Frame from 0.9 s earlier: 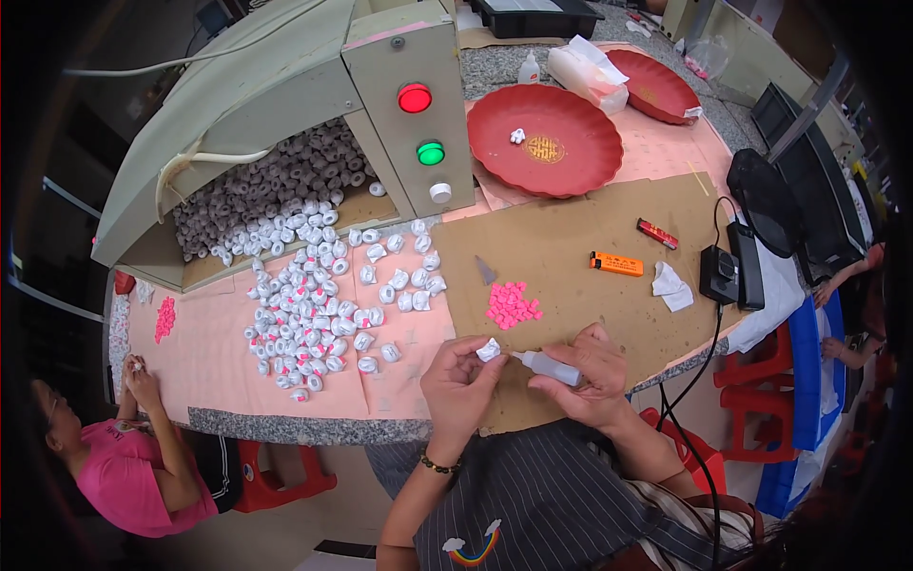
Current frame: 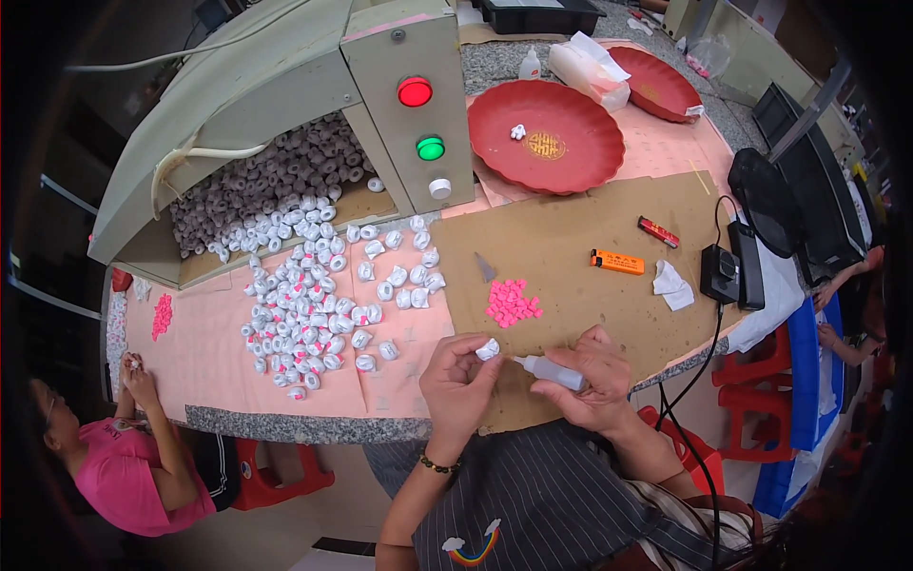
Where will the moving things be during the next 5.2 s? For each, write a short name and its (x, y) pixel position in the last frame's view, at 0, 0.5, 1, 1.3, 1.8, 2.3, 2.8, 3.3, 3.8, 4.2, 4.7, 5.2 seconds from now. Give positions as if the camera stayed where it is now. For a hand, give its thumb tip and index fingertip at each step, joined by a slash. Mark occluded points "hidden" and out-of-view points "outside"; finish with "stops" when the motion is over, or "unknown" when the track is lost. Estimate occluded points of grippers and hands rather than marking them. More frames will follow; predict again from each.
small translucent glue bottle: (553, 373) (561, 366) (576, 327) (562, 350) (542, 352) (551, 348) (549, 361) (547, 371) (557, 345) (530, 365) (523, 334) (533, 329)
small white plastic figurine: (488, 350) (487, 348) (475, 345) (472, 344) (471, 342) (491, 349) (493, 359) (497, 362) hidden hidden hidden (384, 349)
small white plastic figurine: (385, 291) (385, 291) (385, 291) (385, 291) (385, 291) (385, 291) (385, 291) (385, 291) (385, 291) (385, 291) (397, 315) (471, 342)
tiny pink plastic piece: hidden hidden hidden (527, 327) (518, 337) (509, 348) (500, 360) (503, 364) hidden hidden hidden hidden
left hand: (495, 356)/(483, 336) (496, 357)/(485, 337) (483, 354)/(470, 332) (481, 353)/(466, 332) (477, 354)/(463, 332) (493, 360)/(488, 337) (496, 366)/(496, 347) (500, 368)/(500, 347) (451, 365)/(457, 348) (392, 324)/(380, 310) (405, 323)/(404, 304) (478, 356)/(468, 334)
right hand: (535, 386)/(552, 355) (544, 381)/(559, 349) (557, 322)/(561, 312) (549, 339)/(550, 334) (532, 335)/(535, 332) (513, 355)/(508, 344) (510, 361)/(506, 354) (516, 366)/(510, 360) (522, 356)/(520, 335) (514, 371)/(510, 346) (515, 346)/(508, 324) (527, 340)/(522, 321)

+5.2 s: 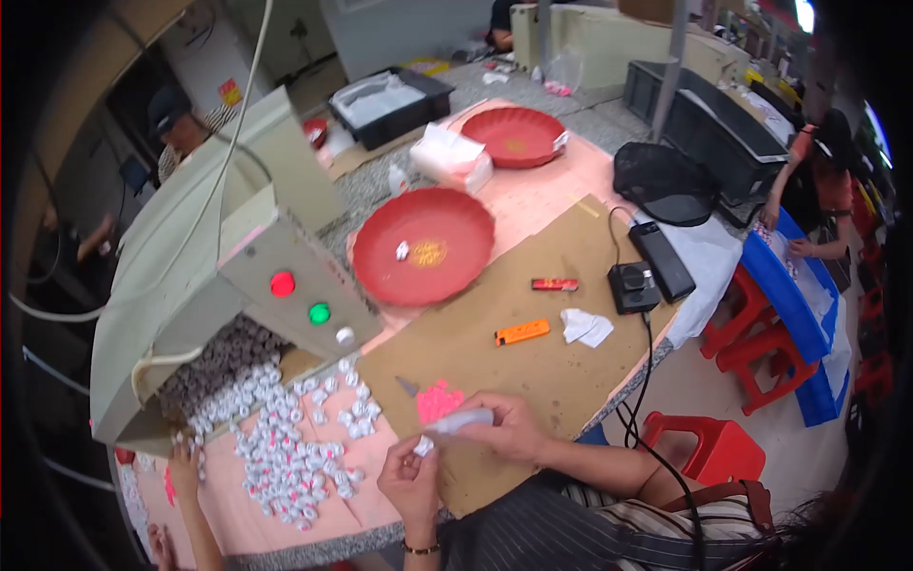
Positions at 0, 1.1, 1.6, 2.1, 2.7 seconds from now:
small translucent glue bottle: (464, 421) (477, 445) (480, 447) (478, 450) (520, 398)
right hand: (461, 432)/(453, 417) (470, 459)/(469, 433) (472, 459)/(472, 434) (472, 463)/(471, 437) (491, 406)/(501, 400)

